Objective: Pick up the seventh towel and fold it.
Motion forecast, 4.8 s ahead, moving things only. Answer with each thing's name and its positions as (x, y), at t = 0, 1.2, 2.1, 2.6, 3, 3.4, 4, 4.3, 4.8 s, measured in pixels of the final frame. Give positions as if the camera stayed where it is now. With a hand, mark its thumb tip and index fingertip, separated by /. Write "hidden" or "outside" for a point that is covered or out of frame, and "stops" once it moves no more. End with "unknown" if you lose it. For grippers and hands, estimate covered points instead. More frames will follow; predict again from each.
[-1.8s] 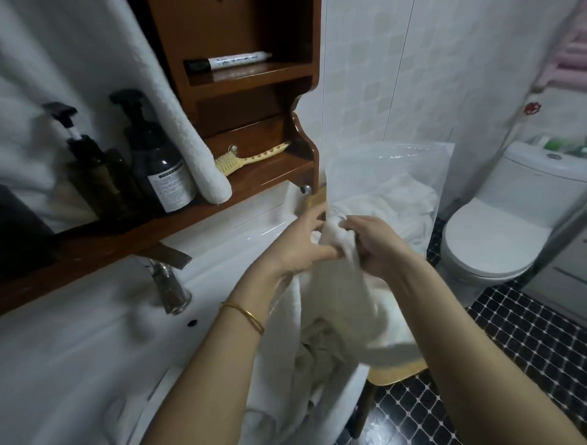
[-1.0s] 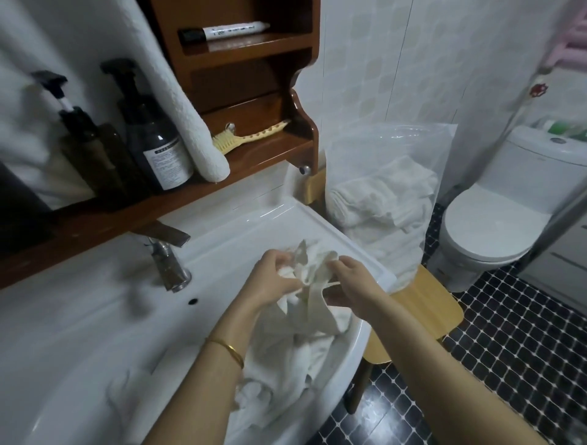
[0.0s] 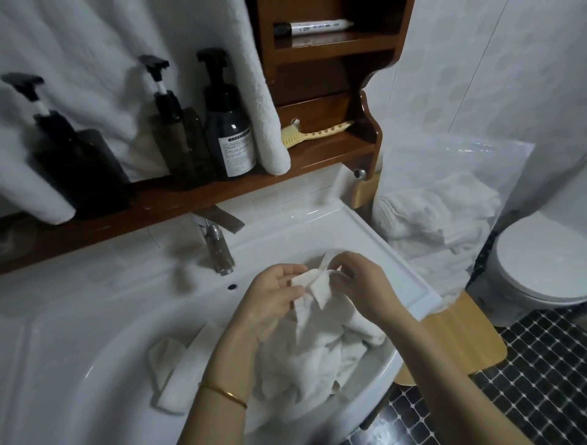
white towel: (307, 349) (320, 315) (359, 177) (413, 198) (382, 198) (354, 183) (411, 241) (402, 268) (377, 283)
left hand: (302, 289)/(306, 272) (300, 201)/(314, 197) outside (486, 34)/outside outside outside (418, 54)/(409, 71) (405, 149)/(409, 152) (364, 177)/(377, 177)
right hand: (330, 274)/(331, 273) (316, 231)/(322, 226) (408, 140)/(409, 164) (470, 27)/(464, 11) (422, 104)/(439, 117) (416, 219)/(425, 202) (498, 151)/(489, 138) (488, 209)/(457, 189) (427, 220)/(405, 205)

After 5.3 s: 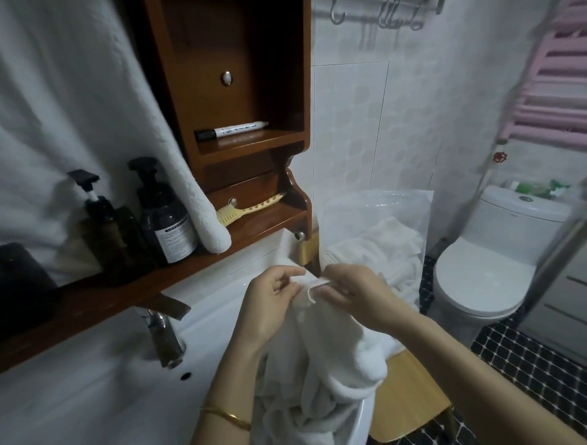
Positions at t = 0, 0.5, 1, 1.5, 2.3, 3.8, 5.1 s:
white towel: (316, 362) (322, 370) (321, 373) (309, 328) (332, 267) outside outside
left hand: (298, 280)/(308, 268) (298, 280)/(313, 276) (315, 289)/(315, 271) (276, 202)/(290, 189) (289, 124)/(310, 116) outside outside
right hand: (308, 291)/(321, 297) (311, 273)/(336, 296) (318, 265)/(338, 296) (364, 291)/(369, 287) (426, 230)/(457, 211) unknown

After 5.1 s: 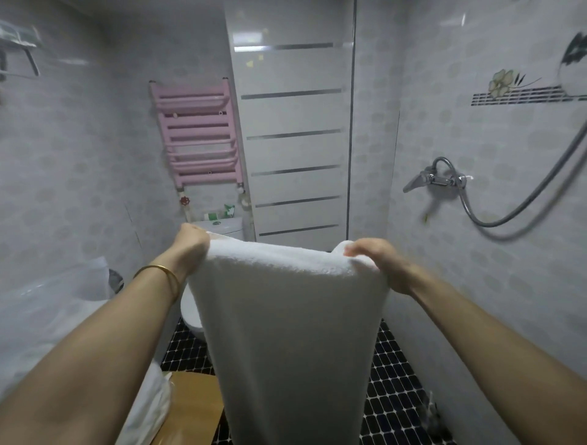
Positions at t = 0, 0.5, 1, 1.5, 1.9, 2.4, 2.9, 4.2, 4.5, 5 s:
white towel: (293, 339) (279, 359) (305, 334) (325, 329) (303, 351) (286, 338) (281, 347) (302, 360) (303, 363) (294, 362)
left hand: (197, 237)/(199, 236) (195, 265)/(201, 266) (230, 304)/(230, 320) (238, 322)/(238, 316) (218, 265)/(224, 284) (240, 267)/(240, 263) (210, 273)/(217, 274) (212, 368)/(219, 329) (213, 326)/(214, 332) (226, 318)/(231, 321)
right hand: (343, 250)/(344, 266) (350, 297)/(357, 288) (331, 249)/(318, 249) (351, 243)/(339, 242) (360, 269)/(351, 281) (359, 316)/(348, 310) (342, 309)/(333, 289) (330, 268)/(326, 272) (349, 274)/(340, 272) (358, 298)/(347, 312)

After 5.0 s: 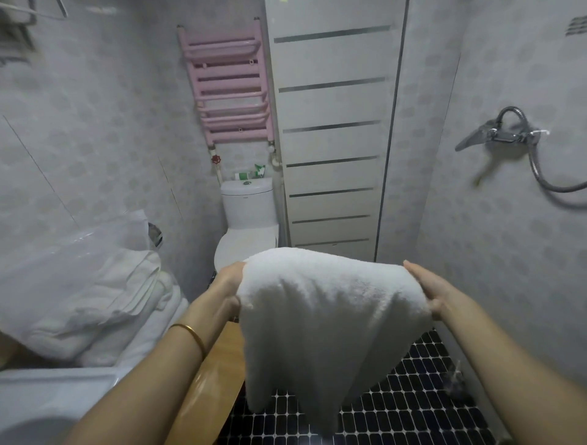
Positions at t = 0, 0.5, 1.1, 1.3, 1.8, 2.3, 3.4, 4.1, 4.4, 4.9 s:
white towel: (326, 321) (291, 326) (310, 308) (325, 315) (327, 332) (224, 333) outside outside outside outside
left hand: (258, 273)/(263, 277) (230, 260)/(242, 263) (210, 299)/(213, 312) (230, 269)/(237, 278) (241, 292)/(236, 292) (130, 286)/(140, 297) outside outside outside outside
right hand: (398, 263)/(384, 277) (358, 317)/(351, 273) (366, 251)/(364, 242) (364, 242)/(360, 242) (375, 246)/(361, 252) (291, 263)/(280, 292) (72, 228)/(92, 240) (141, 379)/(146, 403) (162, 383)/(164, 408) (56, 443)/(89, 399)

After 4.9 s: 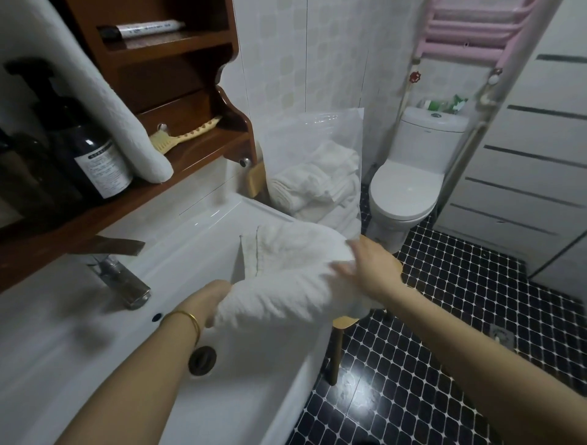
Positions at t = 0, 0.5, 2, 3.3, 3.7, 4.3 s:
white towel: (293, 280) (299, 278) (313, 245) (311, 290) (295, 292) (328, 273)
left hand: (235, 295)/(238, 307) (249, 270)/(253, 276) (246, 207)/(245, 203) (244, 259)/(248, 269) (244, 254)/(252, 266) (263, 184)/(268, 192)
right hand: (332, 264)/(347, 246) (338, 272)/(329, 263) (387, 214)/(383, 221) (392, 273)/(390, 279) (299, 299)/(298, 253) (329, 248)/(329, 240)

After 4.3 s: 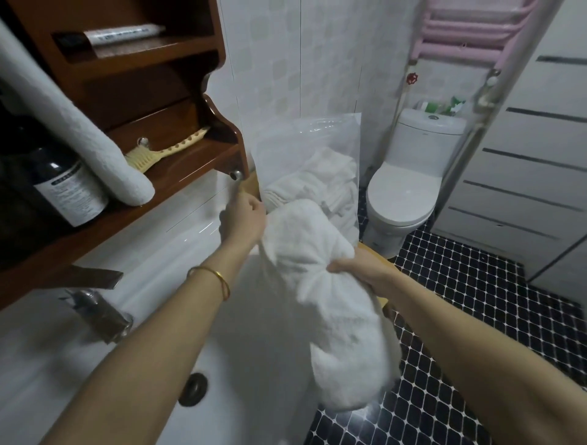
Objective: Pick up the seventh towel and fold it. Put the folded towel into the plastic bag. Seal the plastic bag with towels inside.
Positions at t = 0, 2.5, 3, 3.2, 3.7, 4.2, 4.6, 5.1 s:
white towel: (326, 298) (300, 74) (314, 138) (310, 146) (318, 154) (322, 152) stops
clear plastic bag of towels: (312, 179) (336, 158) (337, 155) (333, 151) (335, 156) (332, 160) (336, 147) (346, 139)
left hand: (254, 203)/(260, 211) (266, 148)/(261, 146) (266, 146)/(263, 151) (261, 151)/(263, 153) (257, 149)/(257, 145) (254, 148)/(258, 148) (290, 120)/(285, 126) (352, 129)/(344, 130)
right hand: (327, 272)/(327, 260) (300, 89)/(288, 68) (321, 141)/(302, 149) (318, 147)/(309, 157) (307, 148)/(299, 145) unknown

